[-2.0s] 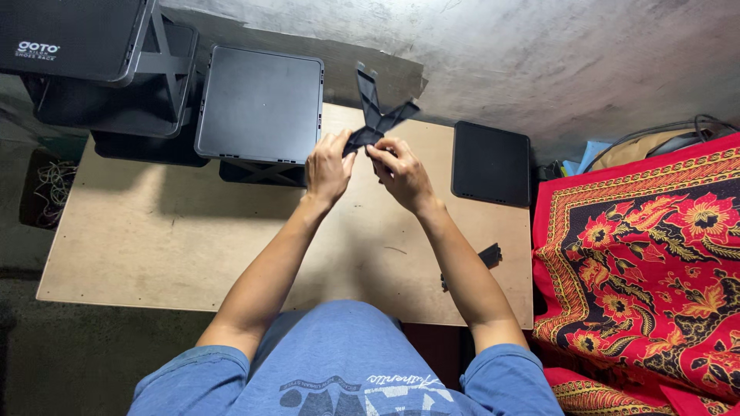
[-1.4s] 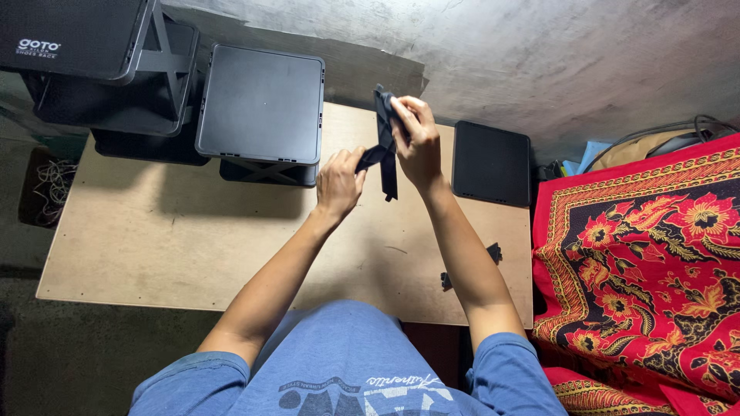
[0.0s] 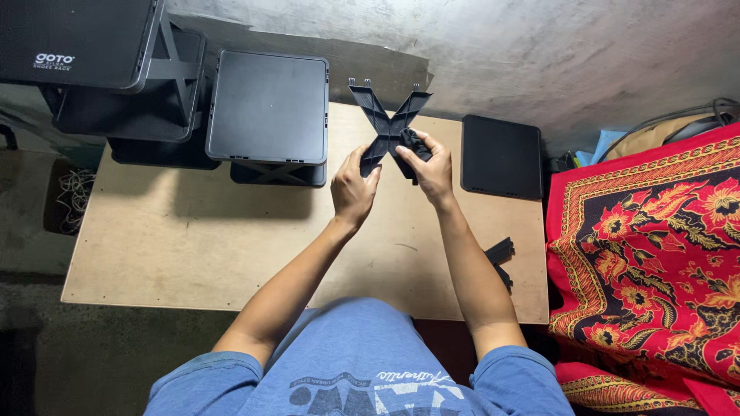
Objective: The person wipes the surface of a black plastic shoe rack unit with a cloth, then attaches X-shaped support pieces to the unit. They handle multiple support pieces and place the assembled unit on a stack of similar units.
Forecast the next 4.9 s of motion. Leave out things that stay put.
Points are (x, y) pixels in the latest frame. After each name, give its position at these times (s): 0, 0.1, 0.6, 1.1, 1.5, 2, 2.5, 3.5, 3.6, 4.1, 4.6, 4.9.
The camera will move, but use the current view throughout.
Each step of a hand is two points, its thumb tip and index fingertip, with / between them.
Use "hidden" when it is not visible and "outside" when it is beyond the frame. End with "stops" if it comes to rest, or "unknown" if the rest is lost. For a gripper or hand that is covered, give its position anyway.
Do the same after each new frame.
black X-shaped support piece: (388, 131) (390, 136) (384, 160) (389, 166) (378, 138) (385, 152) (378, 144) (377, 145) (375, 139) (379, 150) (381, 152) (381, 142)
small dark wiping cloth: (414, 142) (416, 144) (411, 159) (402, 123) (374, 161) (400, 117) (381, 157) (371, 142) (370, 154) (403, 146) (380, 158) (371, 191)
left hand: (380, 166)/(366, 145) (387, 173)/(368, 149) (357, 132)/(360, 137) (367, 139)/(370, 144) (349, 113)/(351, 117) (358, 127)/(361, 131) (352, 119)/(355, 121) (351, 119)/(354, 121) (344, 113)/(348, 117) (353, 124)/(356, 127) (356, 125)/(358, 129) (350, 116)/(352, 121)
right hand: (400, 149)/(403, 136) (401, 150)/(403, 139) (400, 170)/(400, 152) (399, 136)/(402, 119) (378, 183)/(370, 170) (407, 123)/(409, 118) (382, 165)/(379, 150) (379, 153)/(374, 141) (372, 169)/(366, 157) (399, 147)/(394, 131) (382, 171)/(377, 154) (374, 200)/(364, 190)

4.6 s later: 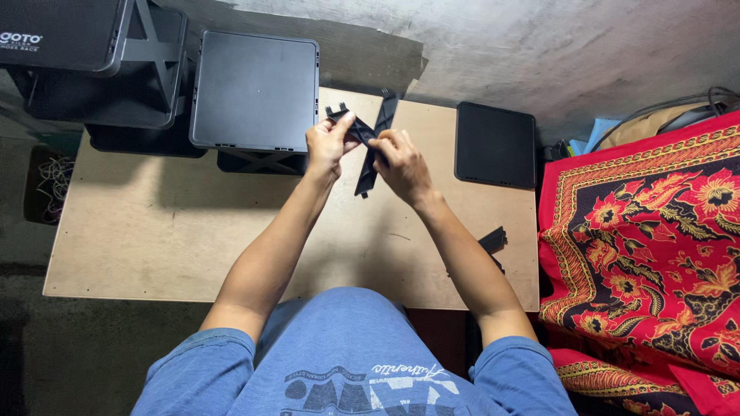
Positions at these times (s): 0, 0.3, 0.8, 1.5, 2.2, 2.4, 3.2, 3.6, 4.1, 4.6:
black X-shaped support piece: (376, 142) (377, 132) (383, 150) (353, 153) (340, 162) (353, 148) (340, 75) (328, 68) (329, 68) (319, 59)
small dark wiping cloth: (376, 148) (365, 182) (396, 108) (384, 163) (379, 183) hidden hidden hidden (401, 203) (401, 203)
left hand: (350, 114)/(352, 118) (345, 105)/(346, 111) (358, 123)/(362, 127) (320, 134)/(324, 140) (303, 158)/(310, 160) (314, 148)/(317, 148) (303, 125)/(294, 101) (303, 136)/(299, 113) (301, 136)/(296, 114) (313, 76)/(321, 42)
right hand: (377, 162)/(372, 144) (369, 191)/(359, 180) (399, 115)/(398, 98) (380, 167)/(373, 153) (358, 187)/(364, 167) (354, 174)/(364, 156) (337, 86)/(331, 83) (326, 82)/(323, 87) (327, 83)/(326, 88) (315, 104)/(321, 99)

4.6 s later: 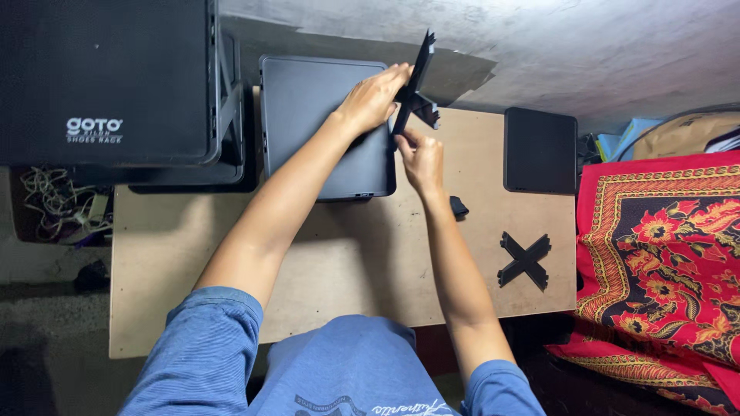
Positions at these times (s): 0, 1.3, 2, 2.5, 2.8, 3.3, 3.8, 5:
black X-shaped support piece: (412, 92) (441, 120) stops
black X-shaped support piece: (524, 260) (524, 260) (525, 266) (531, 242) (484, 227) (435, 224) (460, 210) (496, 207)
small dark wiping cloth: (458, 208) (458, 208) (458, 208) (458, 208) (453, 206) (445, 203) (490, 221) (517, 203)
left hand: (394, 103)/(409, 67) (497, 269)/(504, 245) (516, 268)/(519, 246) (521, 246)/(508, 232) (471, 239)/(469, 231) (423, 241)/(421, 234) (443, 226)/(442, 219) (472, 221)/(474, 213)
right hand: (397, 135)/(401, 128) (523, 266)/(524, 247) (530, 268)/(527, 252) (522, 253)/(540, 224) (489, 243)/(499, 207) (456, 209)/(453, 197) (502, 230)/(503, 224) (528, 219)/(532, 213)

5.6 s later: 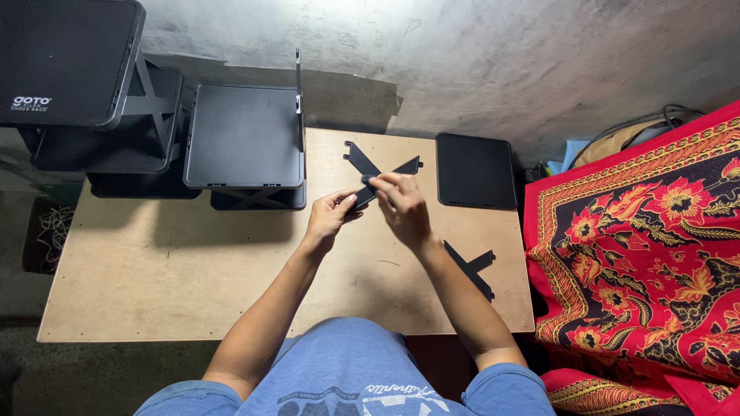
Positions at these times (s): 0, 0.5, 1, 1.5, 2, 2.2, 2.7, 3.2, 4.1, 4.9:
small dark wiping cloth: (371, 181) (422, 157) (361, 190) (425, 150) (365, 185) (404, 161) (399, 188) (406, 189) (401, 178) (399, 167)
left hand: (355, 195)/(361, 192) (354, 195)/(361, 191) (354, 194)/(361, 190) (352, 193)/(359, 188) (353, 192)/(359, 188) (352, 193)/(360, 189) (353, 185)/(360, 187) (360, 162)/(357, 152) (363, 200)/(372, 195) (358, 198)/(366, 189)
right hand: (378, 192)/(374, 181) (425, 160)/(425, 151) (369, 197)/(366, 186) (428, 153)/(429, 144) (373, 192)/(370, 180) (408, 169)/(406, 159) (397, 185)/(395, 177) (390, 194)/(390, 185) (402, 182)/(403, 168) (400, 174)/(394, 160)

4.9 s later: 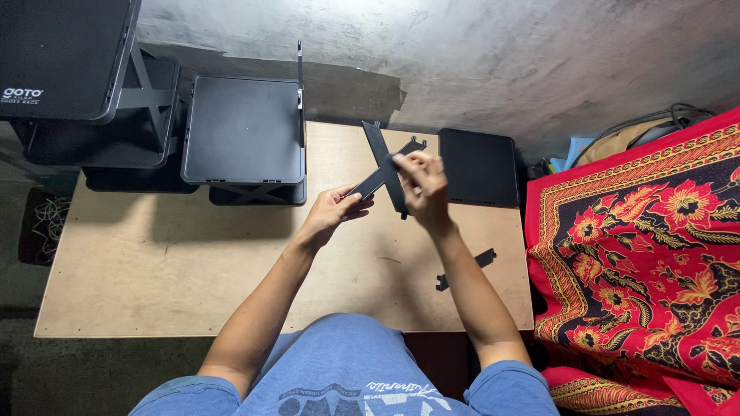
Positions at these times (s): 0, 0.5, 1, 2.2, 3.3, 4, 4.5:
black X-shaped support piece: (387, 170) (391, 174) (390, 170) (388, 174) (392, 173) (403, 155) (392, 169)
small dark wiping cloth: (401, 164) (424, 146) (373, 176) (392, 170) (425, 144) (419, 161) (406, 159)
left hand: (359, 194)/(367, 185) (360, 196)/(369, 186) (359, 193)/(369, 185) (358, 195)/(367, 185) (359, 196)/(368, 185) (386, 201)/(392, 177) (372, 196)/(364, 165)
right hand: (403, 171)/(397, 157) (428, 150)/(425, 138) (379, 184)/(372, 172) (393, 176)/(387, 163) (428, 152)/(426, 140) (407, 154)/(413, 146) (404, 164)/(400, 155)

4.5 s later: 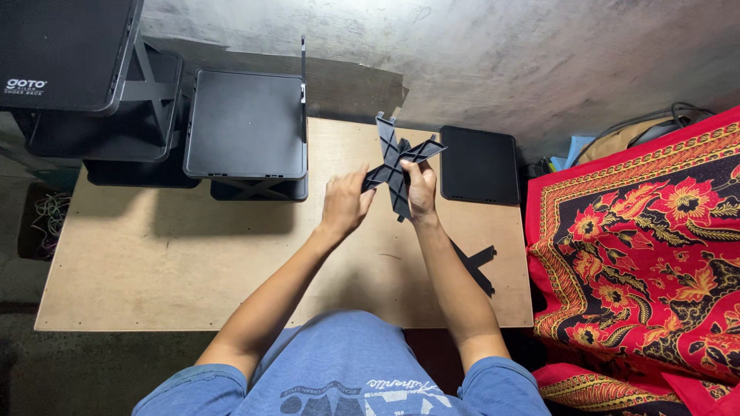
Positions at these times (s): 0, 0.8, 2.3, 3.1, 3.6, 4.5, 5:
black X-shaped support piece: (394, 166) (386, 171) (372, 149) (385, 171) (368, 136) (384, 157) (381, 171)
small dark wiping cloth: (408, 156) (376, 137) (376, 188) (382, 123) (377, 188) (410, 166) (411, 159)
left hand: (374, 192)/(366, 162) (365, 191)/(364, 170) (355, 173)/(349, 151) (367, 188)/(366, 170) (351, 162)/(343, 138) (362, 153)/(357, 151) (346, 153)/(351, 152)
right hand: (405, 161)/(402, 152) (381, 147)/(378, 133) (375, 196)/(371, 184) (384, 137)/(381, 120) (377, 196)/(372, 184) (399, 163)/(397, 160) (416, 147)/(403, 150)

